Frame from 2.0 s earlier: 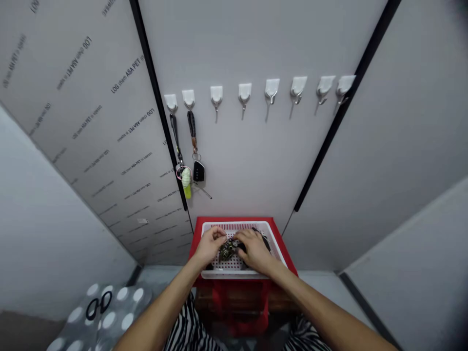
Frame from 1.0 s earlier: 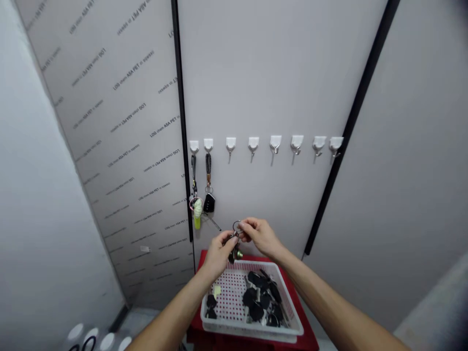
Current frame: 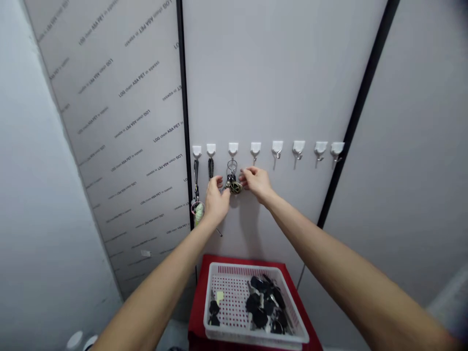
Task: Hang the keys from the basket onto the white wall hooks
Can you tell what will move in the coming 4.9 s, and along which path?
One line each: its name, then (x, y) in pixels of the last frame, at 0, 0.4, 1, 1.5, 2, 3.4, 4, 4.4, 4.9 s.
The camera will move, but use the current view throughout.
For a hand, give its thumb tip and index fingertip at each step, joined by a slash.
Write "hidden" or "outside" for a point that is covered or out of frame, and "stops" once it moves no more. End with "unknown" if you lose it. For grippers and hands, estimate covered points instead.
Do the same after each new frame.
small bunch of black keys: hidden hidden hidden (248, 294) (252, 299) (252, 167) (252, 174) stops
left hand: (226, 189)/(222, 177) (248, 298)/(250, 285) (243, 300)/(245, 297) (243, 301)/(246, 291) (250, 289)/(253, 286) (255, 175)/(253, 162) (250, 263)/(253, 246) (245, 309)/(249, 295) (245, 309)/(248, 286)
right hand: (242, 171)/(239, 173) (260, 290)/(255, 286) (266, 298)/(258, 278) (262, 277)/(259, 270) (253, 276)/(250, 267) (259, 156)/(258, 160) (261, 250)/(255, 241) (260, 313)/(254, 308) (259, 296)/(251, 297)

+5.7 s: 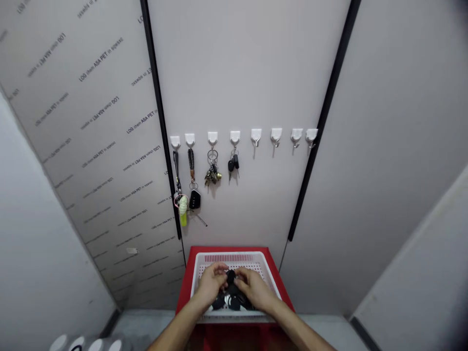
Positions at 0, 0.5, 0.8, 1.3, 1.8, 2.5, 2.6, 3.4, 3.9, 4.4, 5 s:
black keys with silver cylinder: (230, 279) (228, 270) (227, 272) (228, 260) (228, 262) (230, 260) (235, 254) (253, 160) stops
bunch of black-headed keys: hidden hidden hidden (233, 301) (233, 301) (233, 301) (233, 301) (233, 301) (233, 301) (235, 292) (236, 295)
left hand: (224, 279)/(227, 269) (222, 262)/(222, 259) (221, 261)/(221, 258) (218, 248)/(219, 247) (231, 262)/(235, 254) (233, 255)/(234, 255) (231, 246)/(233, 244) (250, 165)/(251, 158) (230, 287)/(234, 272) (227, 292)/(229, 288) (229, 298)/(234, 295)
right hand: (237, 283)/(231, 280) (238, 281)/(238, 280) (232, 287)/(229, 278) (234, 268)/(231, 270) (236, 262)/(230, 261) (234, 261)/(233, 260) (238, 248)/(238, 256) (257, 151)/(255, 152) (249, 277)/(245, 268) (242, 287)/(241, 288) (240, 294)/(236, 294)

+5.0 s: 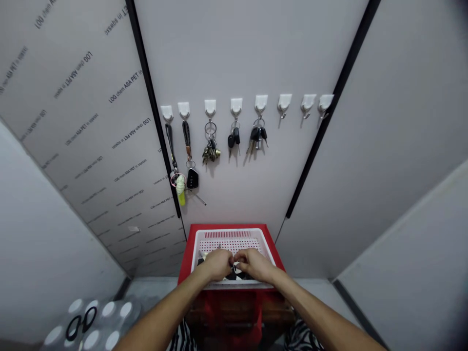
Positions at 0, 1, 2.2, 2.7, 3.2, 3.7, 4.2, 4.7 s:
bunch of black-headed keys: (235, 267) (237, 253) (235, 229) (233, 228) (233, 221) (233, 221) (238, 213) (249, 185)
left hand: (229, 269)/(233, 266) (235, 248)/(238, 251) (244, 236)/(244, 222) (240, 236)/(238, 223) (241, 229)/(240, 218) (236, 231)/(240, 222) (235, 220)/(236, 197) (247, 197)/(245, 185)
right hand: (239, 265)/(235, 265) (239, 255)/(234, 254) (237, 225)/(237, 229) (236, 222)/(239, 226) (236, 214)/(241, 218) (240, 215)/(243, 218) (242, 204)/(241, 215) (258, 174)/(257, 180)

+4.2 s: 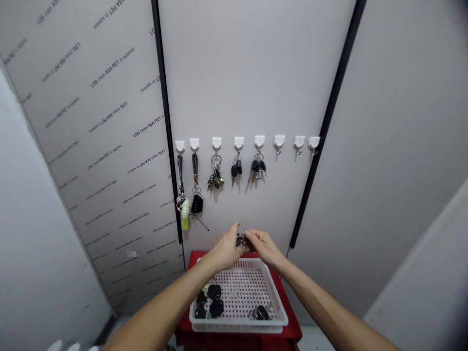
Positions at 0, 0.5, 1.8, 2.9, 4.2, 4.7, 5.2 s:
bunch of black-headed keys: (241, 241) (250, 213) (277, 165) stops
bunch of wide black keys: (215, 301) (215, 301) (215, 299) (244, 251) (300, 162) (296, 164) (296, 169)
left hand: (238, 248)/(238, 224) (249, 225)/(247, 213) (212, 293)/(222, 276) (237, 254)/(238, 246) (298, 177)/(299, 167) (290, 201)/(295, 188) (247, 263)/(252, 255)
right hand: (244, 232)/(243, 243) (259, 204)/(258, 209) (257, 251)/(253, 249) (244, 244)/(243, 249) (302, 153)/(304, 155) (303, 153)/(302, 153) (277, 219)/(276, 219)

